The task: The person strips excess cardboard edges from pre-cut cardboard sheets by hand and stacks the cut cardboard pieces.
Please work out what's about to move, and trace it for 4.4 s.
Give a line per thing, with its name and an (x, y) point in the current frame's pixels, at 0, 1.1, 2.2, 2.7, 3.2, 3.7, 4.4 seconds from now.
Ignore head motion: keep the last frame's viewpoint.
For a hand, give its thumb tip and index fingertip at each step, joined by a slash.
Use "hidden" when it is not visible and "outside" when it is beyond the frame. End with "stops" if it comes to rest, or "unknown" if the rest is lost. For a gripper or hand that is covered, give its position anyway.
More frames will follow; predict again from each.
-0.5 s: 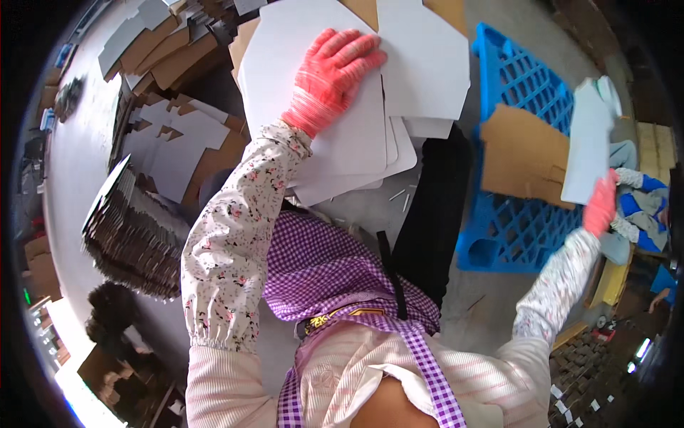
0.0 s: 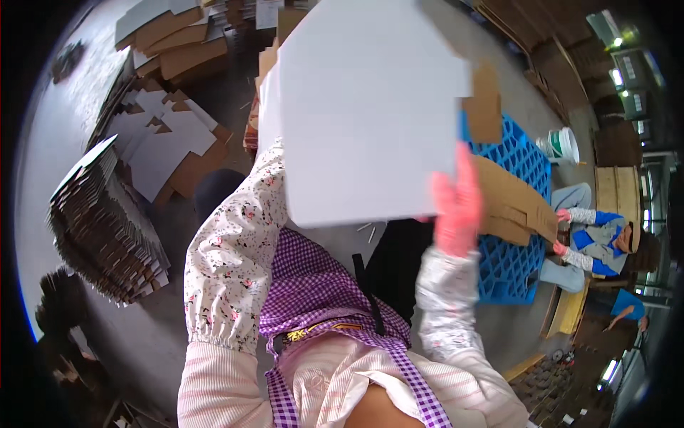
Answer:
white and brown die-cut cardboard sheet: (372, 118) (333, 108) (359, 119) (359, 119) (359, 119) hidden hidden
white and brown die-cut cardboard sheet: (504, 198) (504, 198) (474, 192) (577, 180) (566, 213) (344, 97) (351, 113)
left hand: (326, 82)/(333, 68) (295, 73)/(265, 56) (349, 79)/(367, 71) (355, 86)/(371, 73) (332, 73)/(330, 56) (290, 57)/(264, 49) (306, 79)/(280, 50)
right hand: (447, 179)/(465, 146) (383, 117)/(421, 83) (425, 211)/(437, 204) (582, 217)/(589, 207) (406, 158)/(429, 123) (378, 153)/(400, 129) (406, 116)/(436, 85)

